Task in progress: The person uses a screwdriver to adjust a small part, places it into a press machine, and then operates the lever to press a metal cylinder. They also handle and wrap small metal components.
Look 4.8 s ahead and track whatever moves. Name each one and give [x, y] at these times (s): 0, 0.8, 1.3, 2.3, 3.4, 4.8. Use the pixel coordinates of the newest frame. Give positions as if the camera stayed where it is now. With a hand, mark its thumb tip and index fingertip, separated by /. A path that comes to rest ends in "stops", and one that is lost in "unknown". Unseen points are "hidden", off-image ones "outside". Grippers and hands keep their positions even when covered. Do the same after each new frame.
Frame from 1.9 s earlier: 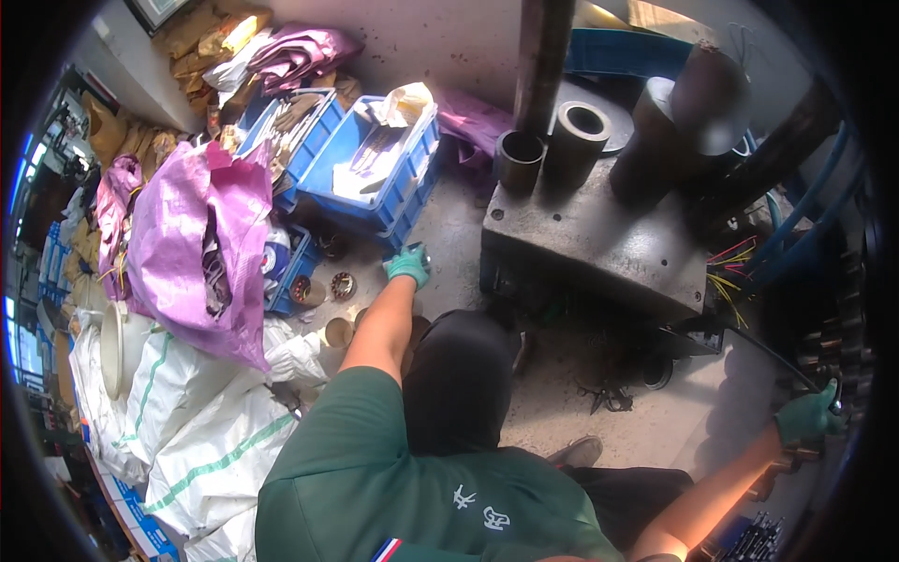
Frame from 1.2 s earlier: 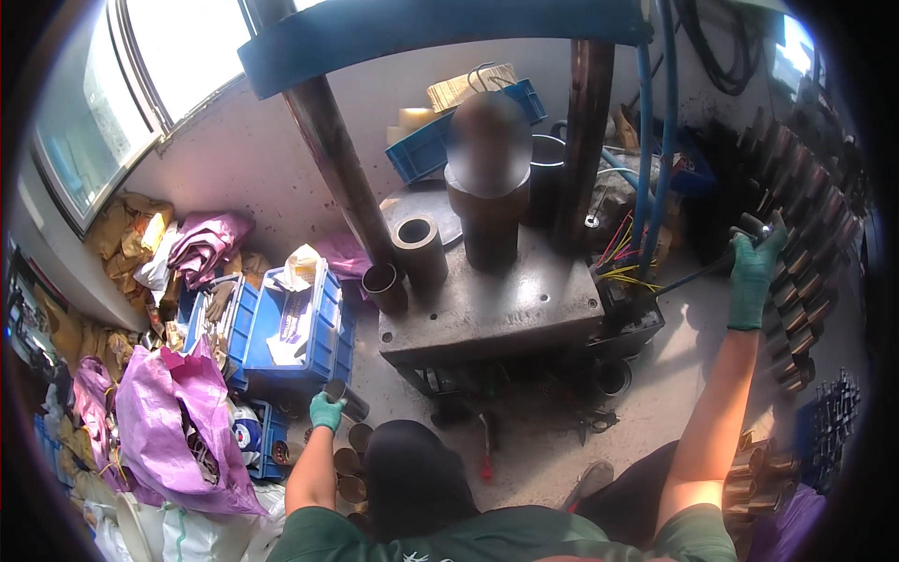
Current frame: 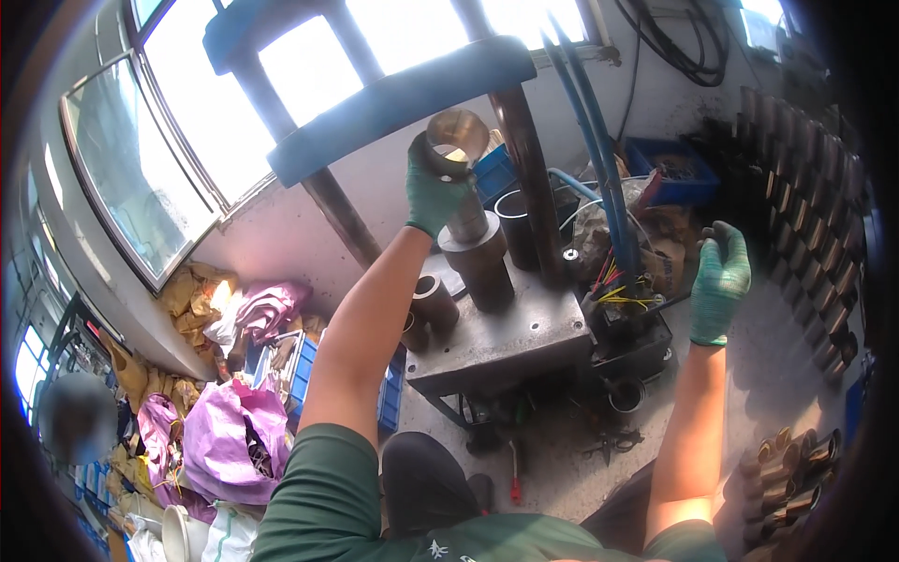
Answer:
shiny metal sleeve: [458, 140] [442, 157] [443, 162] [395, 266] stops
long press lever: [677, 299] [678, 303] [678, 305] [663, 365] stops
left hand: [475, 176]/[434, 131] [456, 164]/[437, 153] [460, 172]/[433, 159] [543, 366]/[540, 361] [555, 412]/[556, 399] [554, 415]/[555, 403]
right hand: [706, 238]/[706, 224] [703, 238]/[698, 230] [702, 246]/[701, 228] [686, 436]/[695, 431] [680, 437]/[694, 437] [686, 440]/[695, 438]

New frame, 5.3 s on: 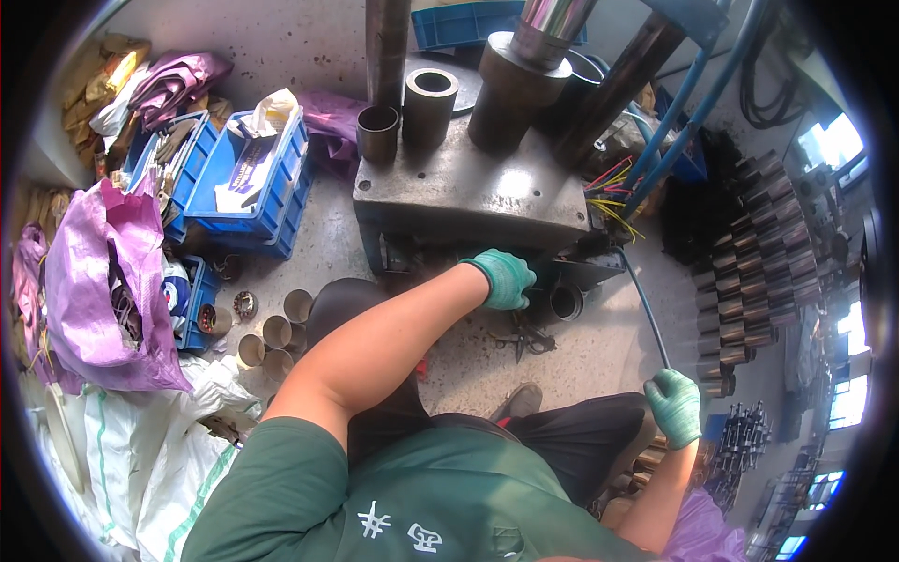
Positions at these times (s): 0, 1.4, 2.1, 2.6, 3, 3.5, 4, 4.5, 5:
long press lever: [646, 312] [654, 300] [656, 304] [655, 299] [656, 293] [655, 301] [659, 296] [658, 297] [689, 256]
right hand: [649, 385]/[655, 386] [674, 374]/[665, 364] [677, 376]/[664, 367] [683, 370]/[670, 357] [691, 361]/[679, 342] [681, 375]/[665, 370] [690, 362]/[676, 350] [687, 365]/[670, 356] [754, 229]/[759, 215]

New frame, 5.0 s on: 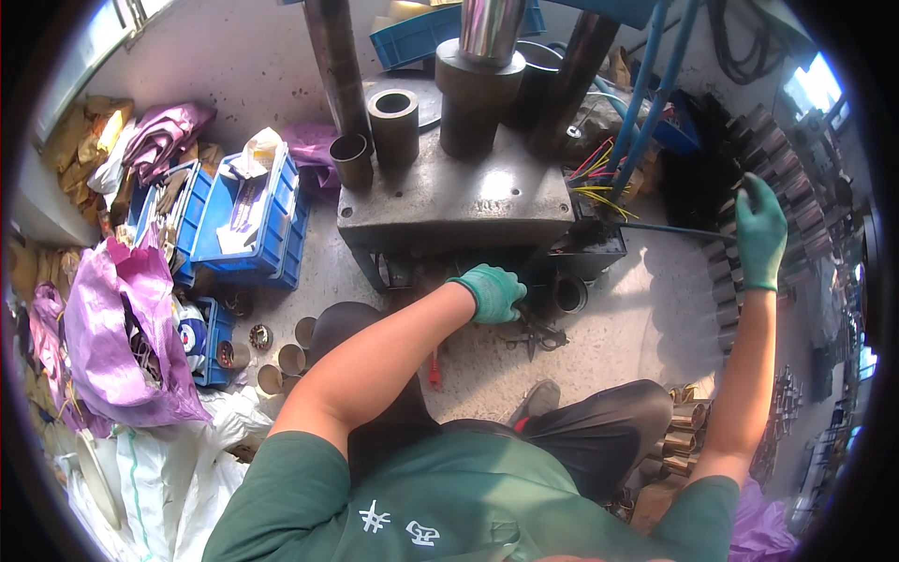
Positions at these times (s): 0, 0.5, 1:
shiny metal sleeve: [492, 25] [492, 25] [465, 9]
long press lever: [681, 230] [696, 207] [684, 202]
left hand: [513, 316]/[512, 299] [506, 124]/[496, 88] [484, 15]/outside
right hand: [745, 189]/[749, 174] [719, 114]/[719, 138] [704, 134]/[705, 132]

